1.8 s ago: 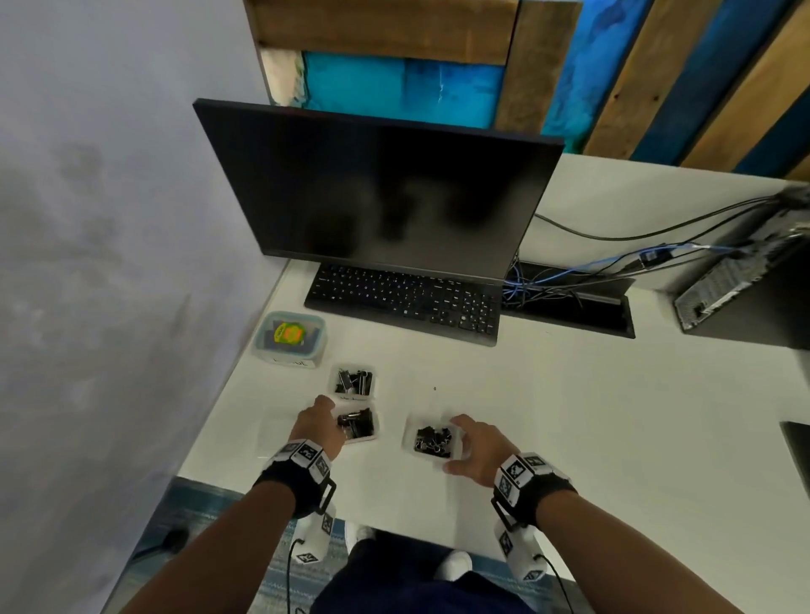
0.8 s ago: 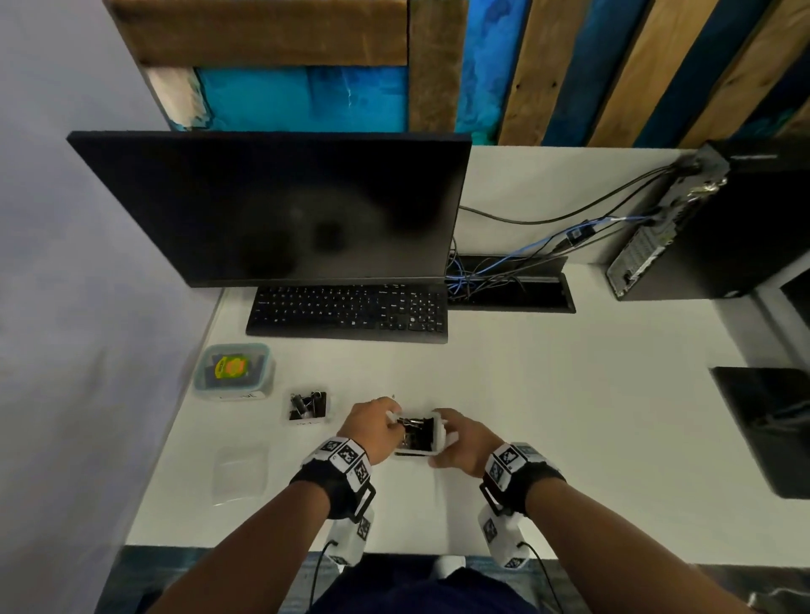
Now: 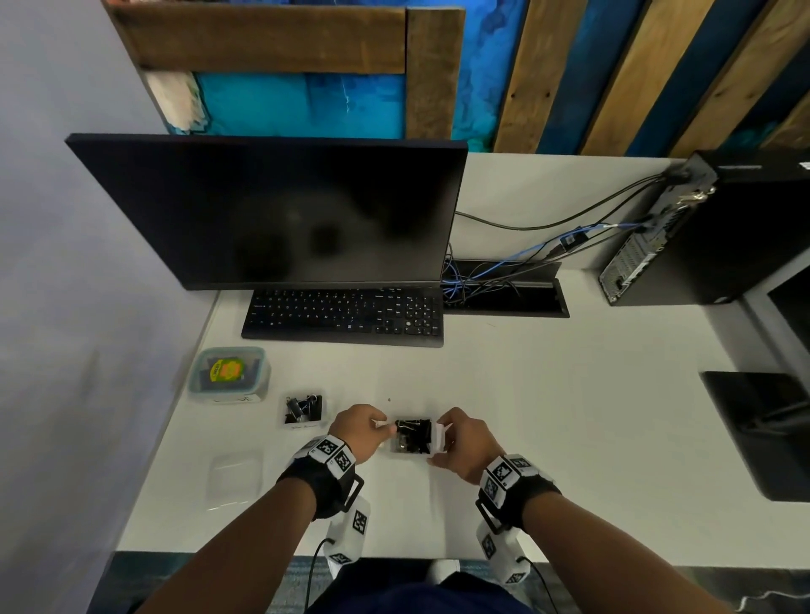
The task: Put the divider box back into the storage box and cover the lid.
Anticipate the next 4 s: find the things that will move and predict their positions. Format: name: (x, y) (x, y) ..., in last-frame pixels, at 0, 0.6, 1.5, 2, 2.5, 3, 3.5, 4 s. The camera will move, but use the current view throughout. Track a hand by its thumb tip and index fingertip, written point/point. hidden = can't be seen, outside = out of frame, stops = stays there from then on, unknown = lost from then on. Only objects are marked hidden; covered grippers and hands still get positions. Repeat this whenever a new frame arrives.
left hand: (398, 425)/(388, 425) (394, 414)/(384, 438) (397, 414)/(374, 430) (398, 415)/(370, 434) (395, 411)/(378, 432) (391, 404)/(376, 431) (394, 402)/(379, 433) (398, 413)/(384, 422)
right hand: (431, 459)/(439, 426) (421, 453)/(424, 420) (422, 456)/(431, 427) (419, 457)/(432, 426) (421, 458)/(436, 425) (424, 452)/(435, 420) (410, 448)/(422, 411) (419, 448)/(417, 424)

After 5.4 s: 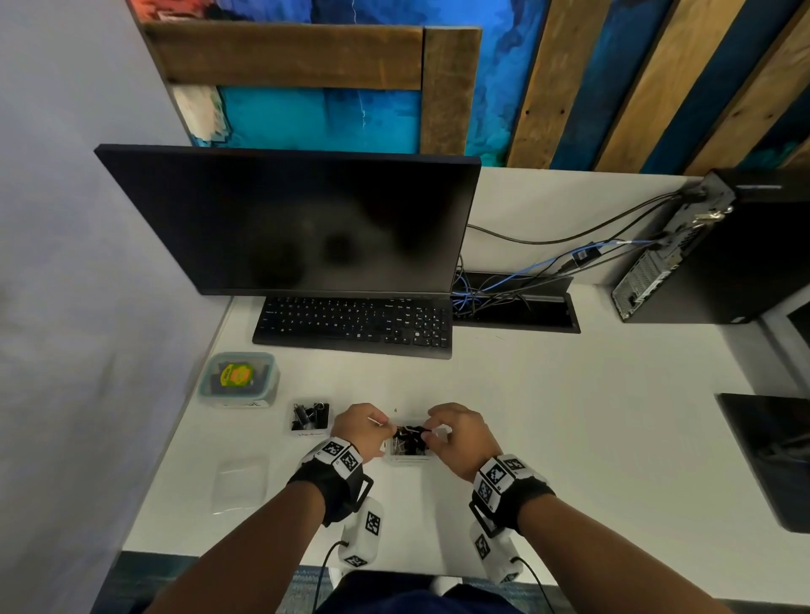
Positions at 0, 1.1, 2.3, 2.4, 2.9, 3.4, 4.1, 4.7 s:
clear plastic storage box: (409, 446) (397, 442) (396, 441) (395, 442) (391, 438) (390, 437) (384, 432) (382, 432)
small divider box of black binder clips: (310, 417) (314, 416) (389, 425) stops
clear plastic lid: (240, 485) hidden hidden hidden hidden hidden (243, 470) (301, 424)
left hand: (396, 426)/(388, 425) (306, 438)/(309, 403) (384, 448)/(392, 401) (386, 454)/(388, 393) (376, 453)/(381, 413) (363, 437)/(365, 415) (252, 501)/(253, 445) (323, 446)/(308, 402)
right hand: (426, 434)/(423, 428) (408, 460)/(411, 411) (401, 453)/(403, 413) (404, 452)/(409, 416) (411, 448)/(407, 418) (412, 442)/(418, 413) (388, 445)/(400, 397) (387, 437)/(394, 395)

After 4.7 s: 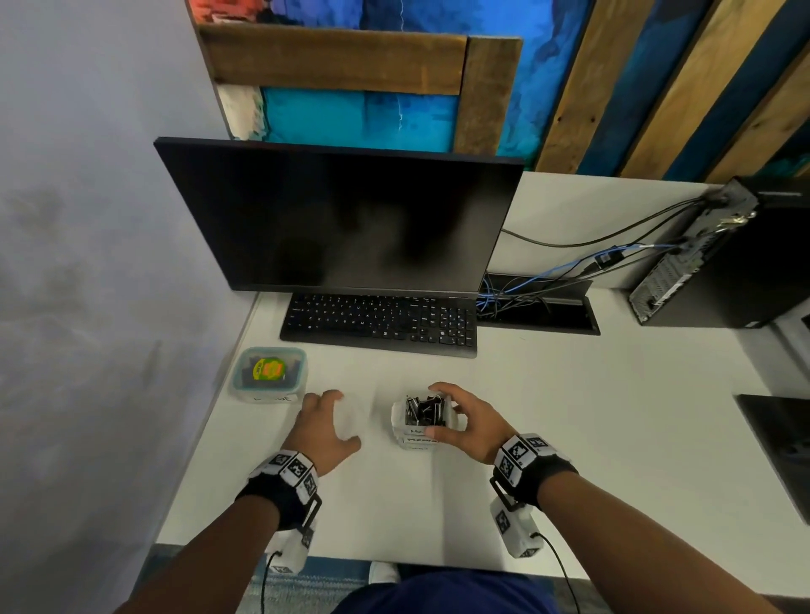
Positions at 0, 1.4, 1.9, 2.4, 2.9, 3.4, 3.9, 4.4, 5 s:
clear plastic storage box: (421, 424) (424, 425) (424, 426) (424, 426) (425, 425) (425, 425) (424, 430) (419, 430) (319, 429)
clear plastic lid: (339, 417) (426, 406) (425, 407) (426, 406) (426, 406) (426, 406) (425, 410) (421, 410) (318, 414)
left hand: (359, 438)/(343, 396) (416, 412)/(418, 388) (416, 411)/(391, 416) (416, 408)/(396, 403) (398, 399)/(395, 416) (393, 422)/(400, 428) (425, 411)/(405, 429) (414, 411)/(389, 411) (301, 438)/(318, 383)
right hand: (426, 428)/(430, 389) (438, 417)/(429, 389) (439, 417)/(454, 432) (443, 412)/(457, 428) (463, 429)/(457, 418) (462, 422)/(451, 411) (433, 409)/(453, 433) (428, 409)/(445, 431) (329, 439)/(334, 404)

